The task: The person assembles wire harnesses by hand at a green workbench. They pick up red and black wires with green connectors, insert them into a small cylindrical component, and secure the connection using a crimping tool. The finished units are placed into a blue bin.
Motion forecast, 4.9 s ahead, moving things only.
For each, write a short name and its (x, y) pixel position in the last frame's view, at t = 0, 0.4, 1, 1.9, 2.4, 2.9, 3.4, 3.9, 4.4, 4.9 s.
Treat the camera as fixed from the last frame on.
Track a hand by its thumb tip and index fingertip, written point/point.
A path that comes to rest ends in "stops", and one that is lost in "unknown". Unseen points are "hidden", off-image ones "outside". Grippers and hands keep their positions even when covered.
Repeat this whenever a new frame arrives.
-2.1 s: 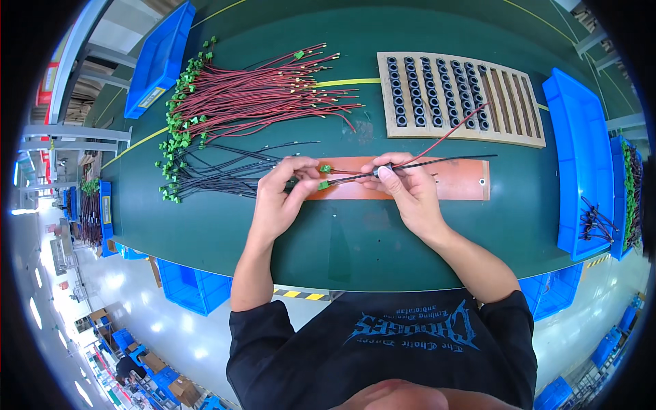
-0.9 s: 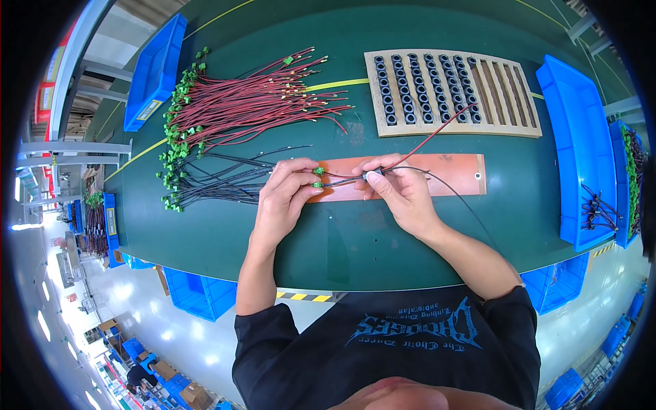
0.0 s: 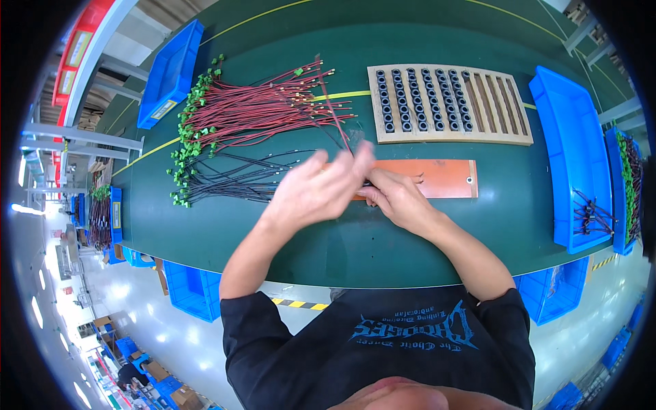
red and black wire pair with green connectors: (359, 169) (364, 162) (384, 178) (418, 175) (418, 178) (414, 178) (401, 164) (400, 169) stops
dark cylindrical ferrite core: (372, 174) (374, 175) (394, 177) (414, 164) (413, 166) (411, 172) (407, 167) (404, 171) stops
left hand: (344, 180)/(359, 158) (302, 133)/(305, 120) (370, 165)/(371, 160) (392, 179)/(398, 169) (398, 175)/(403, 168) (400, 179)/(399, 179) (398, 177)/(389, 176) (396, 179)/(390, 177) (396, 180)/(389, 174) (398, 182)/(391, 167)
right hand: (362, 191)/(358, 177) (367, 179)/(362, 169) (397, 179)/(396, 170) (421, 157)/(428, 157) (419, 159)/(430, 161) (416, 166)/(425, 160) (420, 168)/(419, 162) (427, 166)/(430, 144) (434, 159)/(435, 158) (456, 150)/(456, 149)

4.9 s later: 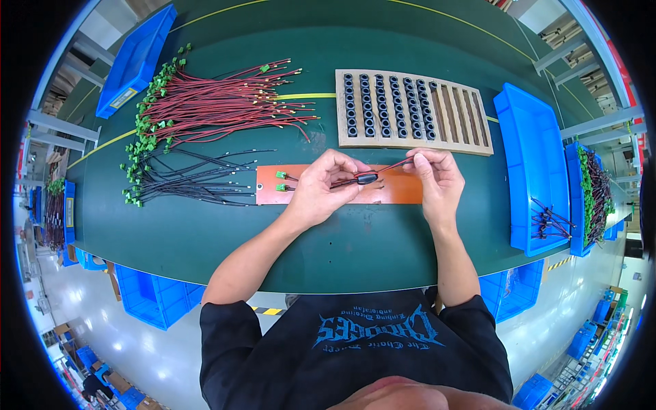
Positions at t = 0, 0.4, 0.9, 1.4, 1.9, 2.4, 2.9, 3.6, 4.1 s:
dark cylindrical ferrite core: (367, 178) (366, 182) (363, 174) (361, 179) (360, 178) (367, 185) (356, 187) (361, 188) (362, 187)
left hand: (358, 186)/(352, 171) (381, 171)/(387, 167) (386, 177)/(389, 179) (387, 182)/(387, 187) (383, 187)/(387, 172) (370, 196)/(376, 174) (361, 195)/(361, 175) (363, 194)/(362, 182) (355, 196)/(358, 187)
right hand: (418, 157)/(418, 156) (421, 166)/(423, 161) (408, 168)/(396, 163) (408, 167)/(396, 163) (400, 173)/(392, 179) (400, 181)/(406, 184) (394, 185)/(402, 188) (408, 177)/(408, 179) (407, 177)/(407, 178)

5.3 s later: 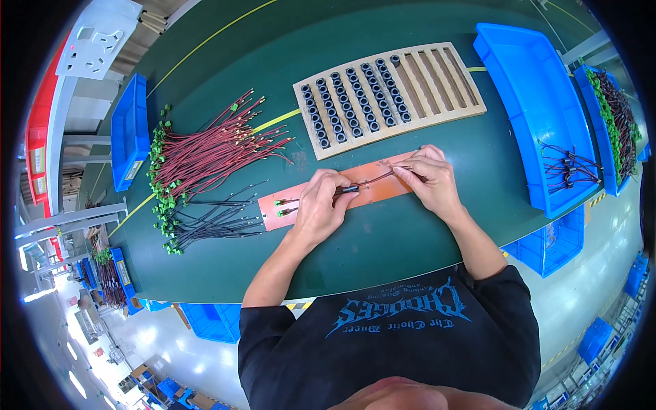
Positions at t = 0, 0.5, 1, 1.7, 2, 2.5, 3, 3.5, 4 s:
red and black wire pair with green connectors: (345, 190) (345, 190) (350, 189) (355, 187) (355, 187) (354, 187) (361, 188) (354, 188) (337, 187)
left hand: (353, 194)/(344, 181) (354, 193)/(346, 183) (352, 194)/(352, 181) (357, 192)/(356, 180) (359, 192)/(359, 181) (357, 201)/(354, 173) (359, 197)/(356, 182) (346, 183)/(340, 155) (331, 169)/(333, 147)
right hand: (398, 172)/(397, 167) (393, 171)/(392, 171) (395, 172)/(393, 172) (397, 172)/(396, 171) (398, 170)/(397, 169) (403, 166)/(404, 168) (402, 167)/(403, 169) (407, 164)/(408, 160) (351, 190)/(353, 182)

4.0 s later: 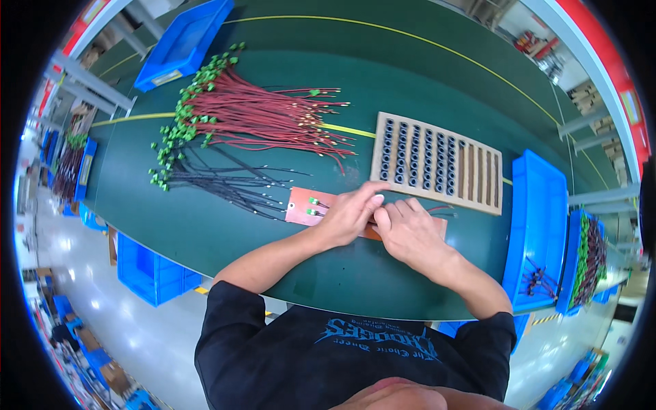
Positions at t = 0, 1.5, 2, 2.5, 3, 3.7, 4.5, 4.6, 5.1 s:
red and black wire pair with green connectors: (375, 217) (411, 253) (415, 268) (486, 270) (533, 271) (539, 278) stops
dark cylindrical ferrite core: hidden (396, 252) (399, 265) (470, 266) hidden hidden hidden hidden hidden
red and black wire pair with green connectors: hidden hidden hidden hidden hidden (244, 153) (212, 166) (197, 146) (185, 104)
dark cylindrical ferrite core: (462, 143) (462, 143) (462, 143) (462, 143) (462, 143) (459, 143) (465, 142) (465, 142) (476, 150)
left hand: (378, 199)/(388, 183) (404, 264)/(404, 249) (397, 270)/(406, 263) (410, 287)/(416, 249) (315, 173)/(329, 162) (249, 156)/(257, 143) (219, 161)/(221, 158) (199, 136)/(202, 133) (189, 83)/(200, 86)
right hand: (383, 225)/(387, 219) (421, 234)/(421, 207) (446, 225)/(431, 223) (505, 253)/(486, 254) (552, 267)/(549, 275) (456, 140)/(460, 135) (464, 136)/(468, 137) (466, 137)/(469, 137) (479, 144)/(473, 137)

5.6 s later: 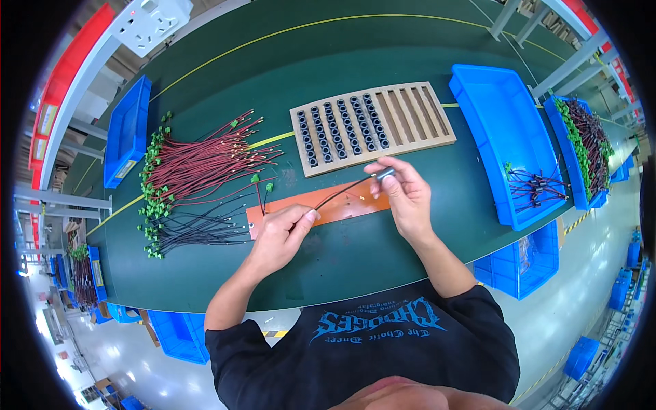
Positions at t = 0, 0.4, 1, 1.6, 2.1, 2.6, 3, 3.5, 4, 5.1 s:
red and black wire pair with green connectors: (306, 212) (310, 216) (314, 218) (321, 219) (319, 218) (325, 219) (332, 211) (346, 198) (337, 204) (316, 208)
dark cylindrical ferrite core: (384, 174) (388, 179) (377, 192) (376, 190) (375, 198) (371, 195) (360, 199) (351, 193) (305, 215) (288, 212)
left hand: (311, 217)/(313, 217) (316, 220)/(315, 223) (318, 220)/(320, 224) (326, 224)/(329, 226) (325, 220)/(326, 223) (331, 225)/(332, 224) (332, 220)/(333, 217) (311, 218)/(309, 216) (294, 227)/(295, 208) (262, 218)/(262, 210)
right hand: (384, 179)/(378, 161) (388, 184)/(382, 166) (380, 195)/(378, 184) (381, 191)/(380, 179) (380, 198)/(381, 187) (377, 195)/(379, 180) (367, 199)/(359, 181) (361, 191)/(354, 177) (324, 213)/(315, 208) (299, 213)/(291, 208)

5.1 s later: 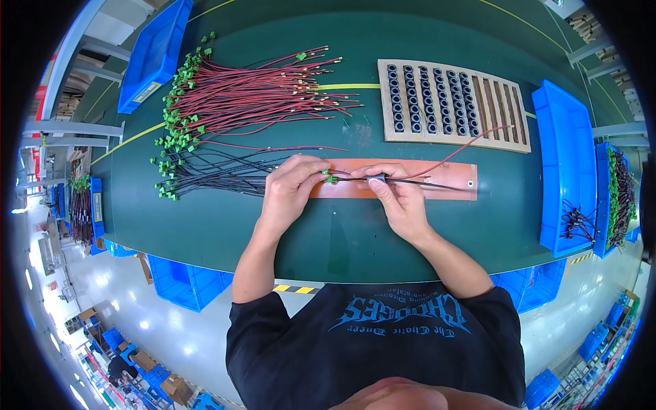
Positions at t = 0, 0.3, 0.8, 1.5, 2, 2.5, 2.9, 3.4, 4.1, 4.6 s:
red and black wire pair with green connectors: (393, 178) (397, 174) (396, 178) (393, 179) (391, 181) (391, 182) (379, 170) (371, 171) (371, 162) (369, 167)
left hand: (321, 174)/(325, 164) (322, 173)/(326, 163) (322, 174)/(327, 164) (329, 206)/(324, 188) (323, 187)/(326, 178) (324, 185)/(326, 167) (369, 193)/(394, 176) (362, 190)/(380, 164) (353, 148)/(364, 135) (379, 150)/(383, 142)
right hand: (374, 180)/(365, 172) (378, 174)/(368, 167) (378, 181)/(370, 174) (375, 181)/(366, 174) (373, 185)/(365, 176) (374, 188)/(365, 175) (372, 184)/(372, 172) (372, 182)/(372, 171) (373, 178)/(370, 169) (382, 184)/(382, 171)

